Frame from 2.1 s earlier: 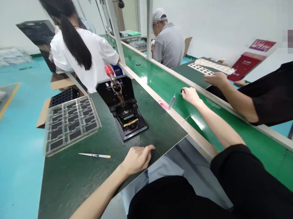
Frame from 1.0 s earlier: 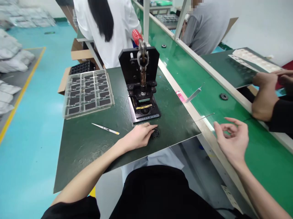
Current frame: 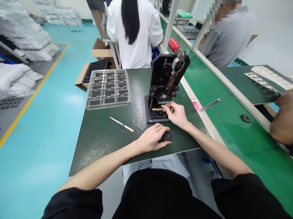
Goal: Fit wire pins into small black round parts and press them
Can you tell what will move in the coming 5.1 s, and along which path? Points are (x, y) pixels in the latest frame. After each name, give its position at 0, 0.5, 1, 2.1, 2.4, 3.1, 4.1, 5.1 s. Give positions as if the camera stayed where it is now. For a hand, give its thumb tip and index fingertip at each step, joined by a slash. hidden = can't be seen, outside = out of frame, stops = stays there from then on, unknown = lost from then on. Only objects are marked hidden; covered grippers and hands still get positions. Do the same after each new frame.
thin metal wire pin: (167, 106) (167, 105) (164, 106) (180, 125) (181, 124) (176, 130) (171, 134) (175, 132)
left hand: (171, 143)/(170, 132) (170, 144)/(169, 130) (170, 144)/(169, 130) (170, 141)/(168, 127) (170, 139)/(166, 128) (169, 138)/(165, 128) (169, 142)/(169, 129) (171, 140)/(165, 127)
right hand: (161, 106)/(164, 111) (161, 106)/(164, 111) (158, 107)/(163, 112) (172, 126)/(173, 130) (173, 126)/(176, 133) (170, 134)/(173, 139) (170, 135)/(172, 139) (183, 132)/(178, 133)

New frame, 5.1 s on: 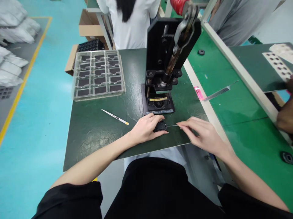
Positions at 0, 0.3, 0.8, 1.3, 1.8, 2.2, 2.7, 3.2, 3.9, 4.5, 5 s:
small black round part: (161, 126) (161, 126) (161, 126) (161, 126) (161, 126) (161, 126) (162, 126) (161, 126) (156, 106) (162, 103) (162, 103)
thin metal wire pin: (173, 126) (172, 126) (173, 126) (173, 126) (172, 126) (171, 126) (170, 125) (169, 126) (233, 135) (226, 134) (223, 135)
left hand: (168, 134)/(163, 120) (168, 133)/(163, 120) (168, 133)/(163, 120) (168, 133)/(163, 120) (168, 133)/(163, 120) (168, 133)/(164, 120) (168, 133)/(164, 121) (168, 132)/(162, 123) (163, 108)/(150, 105) (154, 127)/(156, 119) (157, 117)/(158, 106)
right hand: (183, 127)/(177, 127) (182, 126)/(176, 128) (182, 128)/(175, 128) (182, 127)/(174, 128) (182, 128)/(174, 129) (180, 128)/(174, 128) (171, 125)/(168, 126) (170, 126)/(167, 129) (240, 131)/(238, 136) (229, 137)/(228, 138) (227, 136)/(224, 139)

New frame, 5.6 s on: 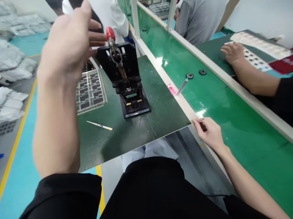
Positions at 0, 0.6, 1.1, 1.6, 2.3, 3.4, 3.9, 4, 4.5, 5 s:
small black round part: (135, 106) (135, 106) (135, 106) (160, 105) (211, 104) hidden hidden hidden hidden hidden
small black round part: (190, 76) (190, 76) (190, 76) (190, 76) (190, 76) (190, 76) (191, 101) (190, 103) (151, 129) (146, 123)
press lever with red grip: (110, 34) (116, 72) (120, 91) (116, 69) (108, 34) stops
left hand: (87, 10)/(99, 28) (119, 69)/(127, 71) (129, 86)/(133, 89) unknown
right hand: (194, 122)/(195, 126) (199, 120)/(196, 124) (192, 131)/(190, 127) (128, 107)/(138, 102) (205, 110)/(210, 101) (189, 94)/(190, 91) (185, 102)/(192, 103) (186, 106)/(190, 107) (151, 129)/(149, 128) (210, 123)/(215, 117)

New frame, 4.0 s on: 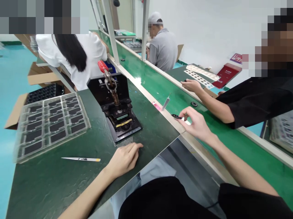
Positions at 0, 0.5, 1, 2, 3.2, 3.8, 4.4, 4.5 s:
small black round part: (176, 116) (149, 146) (146, 140) (140, 145) (127, 153) (128, 153) (130, 149) (130, 149)
thin metal wire pin: (184, 131) (184, 131) (184, 131) (198, 123) (129, 120) (146, 132) (144, 136) (144, 136)
left hand: (137, 149)/(142, 148) (141, 151)/(146, 142) (136, 150)/(146, 145) (145, 150)/(140, 138) (146, 155)/(137, 140) (142, 154)/(138, 141) stops
right hand: (175, 120)/(178, 120) (148, 149)/(146, 147) (196, 131)/(197, 125) (194, 124)/(191, 126) (125, 123)/(130, 127) (140, 134)/(144, 138) (140, 140)/(145, 145) (140, 140)/(144, 144)

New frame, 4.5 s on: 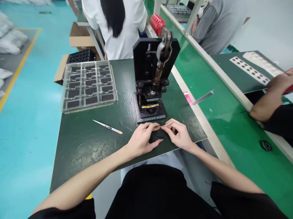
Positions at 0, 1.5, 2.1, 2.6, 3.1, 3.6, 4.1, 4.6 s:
small black round part: (159, 134) hidden hidden (165, 128) (164, 129) (161, 132) (161, 131) (164, 130)
thin metal wire pin: (168, 125) hidden (172, 112) (173, 117) (182, 121) (170, 125) (168, 124) hidden
right hand: (163, 127)/(166, 133) (158, 123)/(161, 127) (165, 118)/(168, 106) (169, 122)/(163, 117) (179, 123)/(170, 124) (169, 125)/(165, 131) (167, 125)/(163, 130) (162, 124)/(159, 127)

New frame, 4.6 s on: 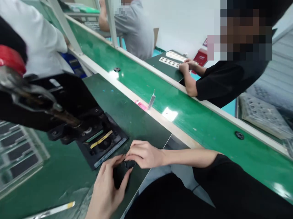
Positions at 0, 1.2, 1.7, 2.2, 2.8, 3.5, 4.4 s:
small black round part: (129, 164) hidden (131, 160) (131, 160) (105, 150) (107, 147) (107, 147)
thin metal wire pin: hidden hidden (138, 132) (159, 128) (177, 123) stops
press lever with red grip: (11, 61) (11, 61) (11, 61) (11, 61) (11, 61) (11, 61) (56, 156)
right hand: (125, 157)/(125, 160) (121, 159)/(125, 159) (133, 137)/(135, 143) (177, 118)/(174, 122) (175, 126)/(174, 128) stops

